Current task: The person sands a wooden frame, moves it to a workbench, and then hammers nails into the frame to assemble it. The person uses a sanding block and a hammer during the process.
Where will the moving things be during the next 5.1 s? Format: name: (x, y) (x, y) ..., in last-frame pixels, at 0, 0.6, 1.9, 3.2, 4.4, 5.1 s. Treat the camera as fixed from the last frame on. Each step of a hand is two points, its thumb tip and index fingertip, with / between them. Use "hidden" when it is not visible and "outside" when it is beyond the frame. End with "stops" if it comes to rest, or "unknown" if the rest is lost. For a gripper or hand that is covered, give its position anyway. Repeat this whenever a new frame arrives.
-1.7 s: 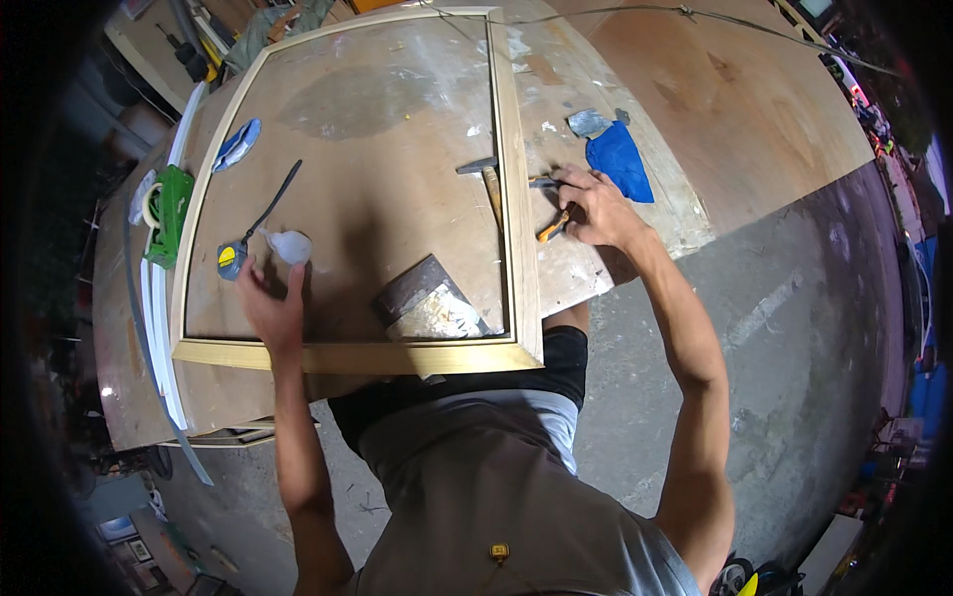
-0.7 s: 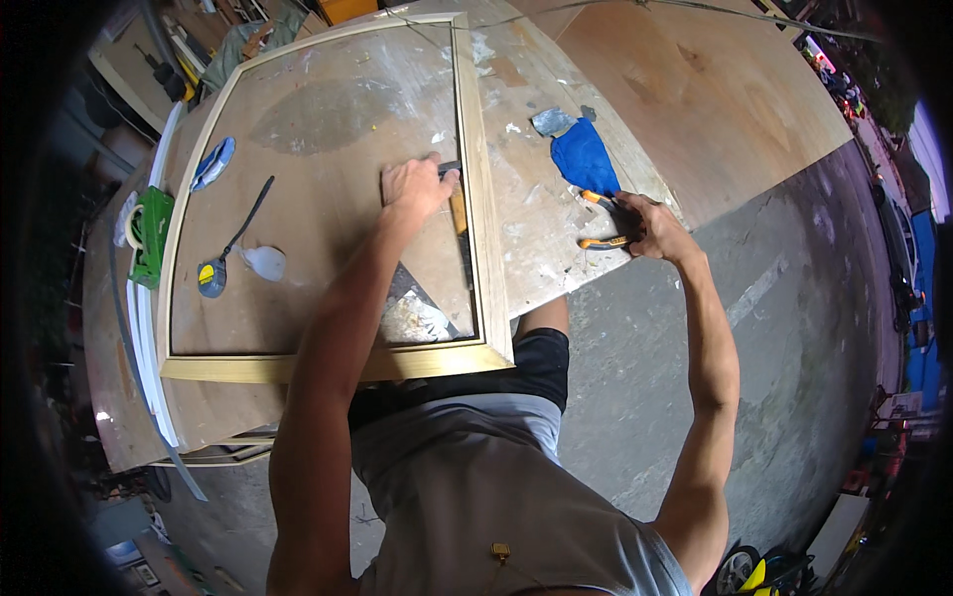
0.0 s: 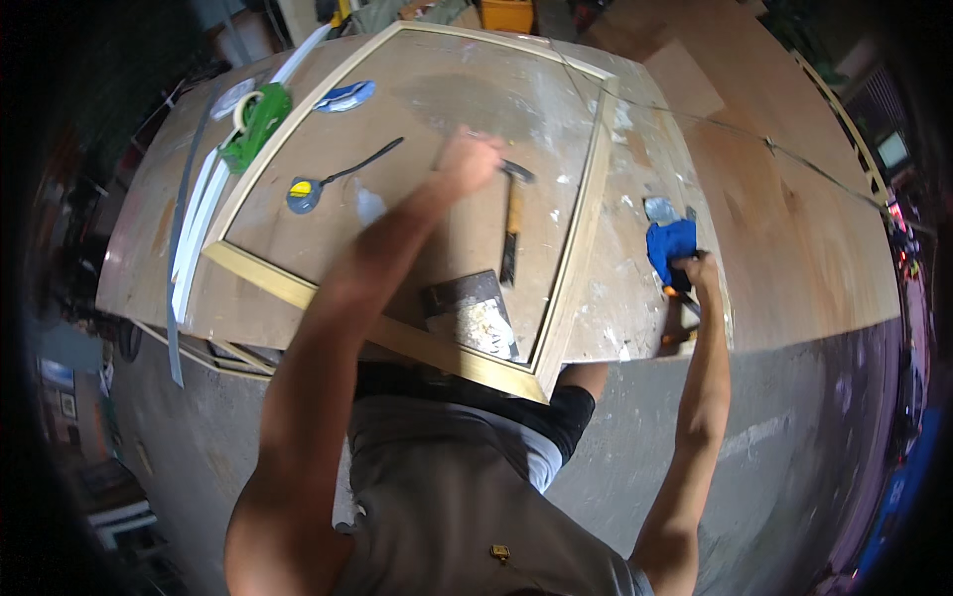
wooden picture frame: (584, 238) (590, 237) (518, 176) (412, 167) (537, 231) (518, 181)
hammer with yellow and black handle: (514, 218) (476, 195) stops
blue cloth: (670, 247) (648, 200) (608, 174) stops
left hand: (493, 167)/(491, 165) (594, 265)/(570, 227) (267, 191)/(246, 181) (268, 203)/(246, 180) (297, 226)/(275, 203) (249, 136)/(226, 142)
right hand: (681, 264)/(693, 253) (652, 209)/(662, 198) (532, 205)/(546, 179) (388, 119)/(393, 102) (517, 395)/(545, 354) (489, 387)/(523, 347)

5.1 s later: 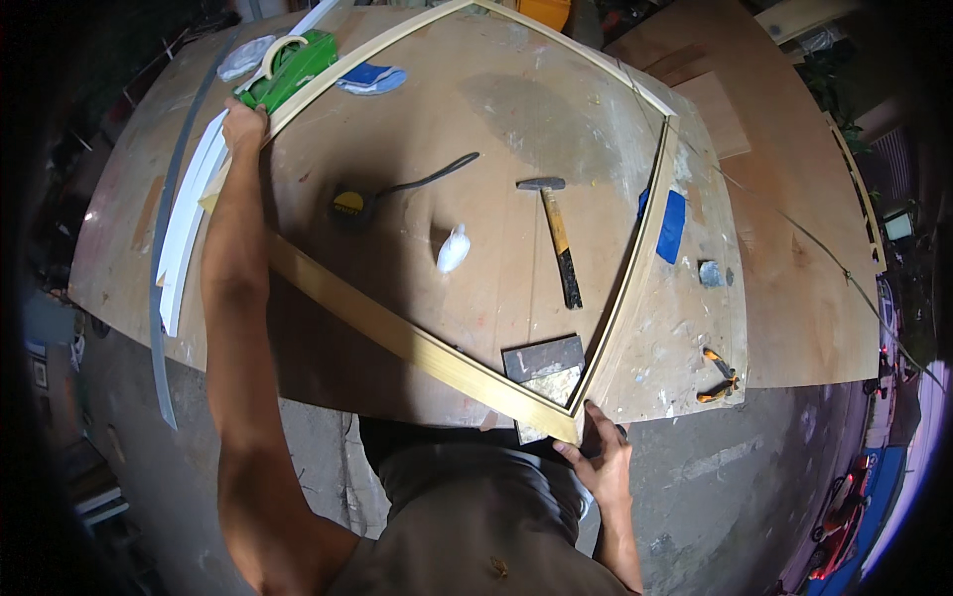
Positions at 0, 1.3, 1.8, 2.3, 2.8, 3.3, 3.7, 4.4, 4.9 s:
wooden picture frame: (643, 261) (639, 305) (619, 325) (609, 336) (602, 345) (627, 302) (635, 283) (633, 245) (631, 246)
blue cloth: (667, 223) (667, 223) (667, 223) (667, 223) (667, 223) (667, 223) (667, 223) (659, 213) (671, 198)
left hand: (267, 104)/(236, 108) (368, 139)/(364, 112) (504, 425)/(525, 397) (513, 427)/(527, 397) (524, 424)/(528, 395) (528, 429)/(527, 398) (526, 429)/(527, 399) (642, 271)/(619, 230) (638, 262)/(619, 224)
right hand: (557, 446)/(591, 408) (505, 438)/(578, 396) (544, 446)/(582, 392) (551, 450)/(562, 411) (550, 443)/(560, 413) (554, 438)/(558, 415) (554, 437)/(558, 414) (669, 220)/(683, 221) (670, 208)/(670, 192)

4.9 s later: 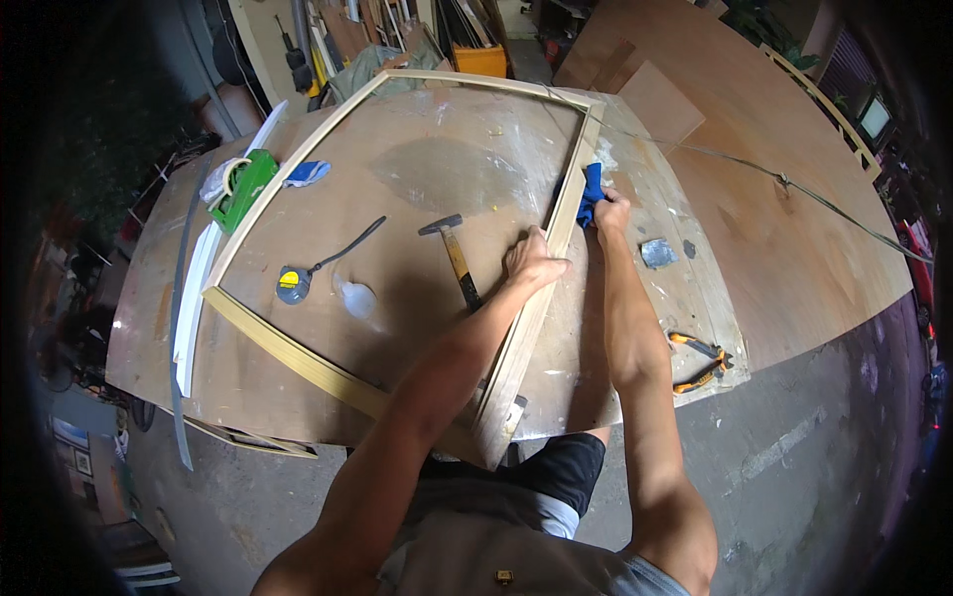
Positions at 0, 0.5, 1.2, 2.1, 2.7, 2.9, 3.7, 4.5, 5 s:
wooden picture frame: (554, 253) (552, 250) (552, 261) (524, 338) (523, 344) (525, 334) (530, 312) (535, 279) (535, 279)
blue cloth: (591, 192) (571, 176) (571, 168) stops
small silvery strip of frame nails: hidden hidden hidden hidden hidden hidden hidden (489, 361) (444, 325)
left hand: (564, 267)/(537, 236) (563, 263)/(539, 236) (567, 269)/(540, 239) (446, 454)/(457, 427) (450, 450)/(461, 425) (455, 454)/(464, 425) (391, 374)/(378, 359) (481, 372)/(487, 352) (441, 335)/(441, 321)
right hand: (600, 203)/(595, 188) (580, 184)/(583, 180) (596, 189)/(594, 186) (486, 468)/(498, 452) (492, 461)/(498, 455) (493, 459)/(499, 454) (490, 458)/(497, 454) (503, 370)/(499, 356) (463, 326)/(459, 316)

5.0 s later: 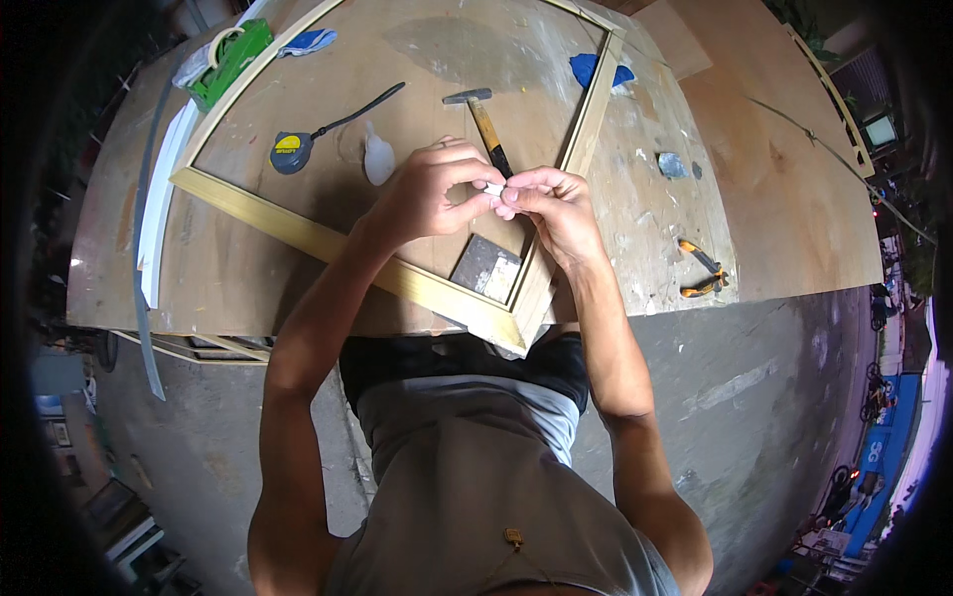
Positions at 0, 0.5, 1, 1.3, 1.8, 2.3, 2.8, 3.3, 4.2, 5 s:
small silvery strip of frame nails: (493, 189) (469, 180) (452, 173) (448, 170) (453, 172) (455, 172) (449, 168) (452, 166) (442, 160) (445, 162)
left hand: (490, 200)/(495, 183) (463, 187)/(469, 171) (454, 180)/(456, 164) (449, 180)/(452, 164) (451, 178)/(455, 166) (450, 178)/(453, 162) (446, 174)/(449, 159) stops
right hand: (512, 194)/(508, 182) (488, 177)/(482, 173) (488, 175)/(479, 174) (477, 166)/(468, 163) (470, 173)/(465, 167) (475, 167)/(468, 164) (470, 163)/(459, 155) (473, 161)/(465, 153) (467, 148)/(458, 140) (464, 159)/(456, 151)

